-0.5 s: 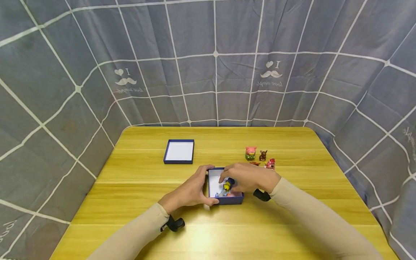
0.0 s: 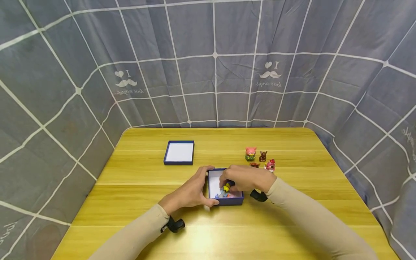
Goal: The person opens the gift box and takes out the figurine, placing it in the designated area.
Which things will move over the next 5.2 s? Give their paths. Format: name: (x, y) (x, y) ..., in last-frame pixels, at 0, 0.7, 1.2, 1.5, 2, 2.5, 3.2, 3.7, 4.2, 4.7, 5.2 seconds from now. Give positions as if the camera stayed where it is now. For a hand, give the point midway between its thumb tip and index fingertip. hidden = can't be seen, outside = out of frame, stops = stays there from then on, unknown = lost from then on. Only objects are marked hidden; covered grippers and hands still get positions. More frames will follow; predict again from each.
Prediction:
yellow and dark blue figurine: (227, 187) (227, 184) (224, 180) (225, 179) (228, 177) (233, 176) (239, 176) (243, 178) (246, 178) (248, 180) (248, 182)
right hand: (223, 191) (223, 188) (219, 183) (220, 183) (223, 180) (227, 179) (235, 178) (239, 178) (244, 182) stops

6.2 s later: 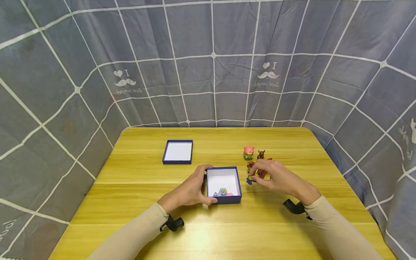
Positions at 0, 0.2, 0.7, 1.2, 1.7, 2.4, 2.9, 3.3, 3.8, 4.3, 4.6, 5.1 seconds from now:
right hand: (249, 179) (250, 179) (252, 177) (253, 179) (252, 181) (251, 183) (251, 184) (251, 184) (246, 182) (233, 182) (226, 184) (216, 187)

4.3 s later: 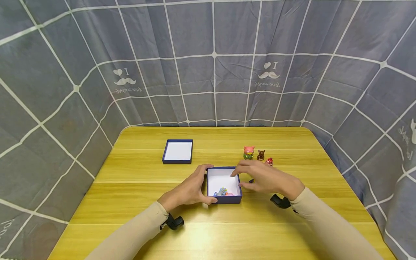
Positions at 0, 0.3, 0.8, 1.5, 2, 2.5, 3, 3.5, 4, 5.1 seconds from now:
light blue figurine: (222, 192) (222, 192) (222, 192) (222, 192) (217, 189) (218, 186) (218, 185) (219, 183) (221, 183) (228, 180)
right hand: (234, 182) (226, 184) (217, 188) (214, 194) (216, 195) (216, 191) (214, 188) (214, 187) (218, 184) (226, 183)

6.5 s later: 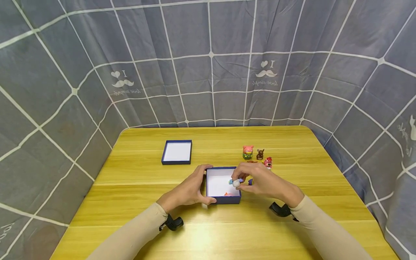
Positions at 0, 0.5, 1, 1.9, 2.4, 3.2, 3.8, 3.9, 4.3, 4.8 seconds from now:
light blue figurine: (236, 182) (241, 184) (247, 182) (253, 182) (260, 183) (271, 184) (276, 185) (276, 185) stops
right hand: (233, 186) (238, 186) (245, 185) (252, 187) (256, 184) (263, 185) (268, 187) stops

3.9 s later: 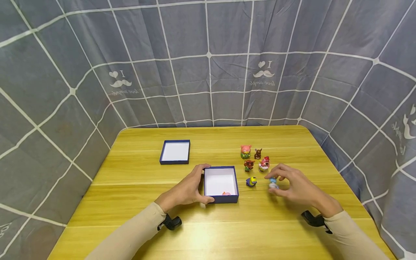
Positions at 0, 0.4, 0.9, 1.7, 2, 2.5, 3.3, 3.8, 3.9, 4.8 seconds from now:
right hand: (266, 186) (268, 184) (267, 185) (263, 183) (263, 183) (264, 183) (266, 179) (244, 175) (238, 177) (221, 196)

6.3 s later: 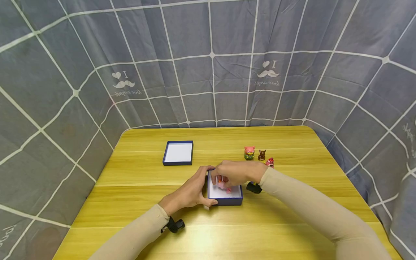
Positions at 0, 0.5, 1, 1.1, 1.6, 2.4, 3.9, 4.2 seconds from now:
pink and orange figurine: (221, 184) (220, 182) (221, 181) (222, 181) (226, 181) (237, 185) (258, 198) (258, 201)
right hand: (216, 186) (216, 186) (215, 183) (216, 183) (221, 182) (231, 186) (254, 198) (254, 200)

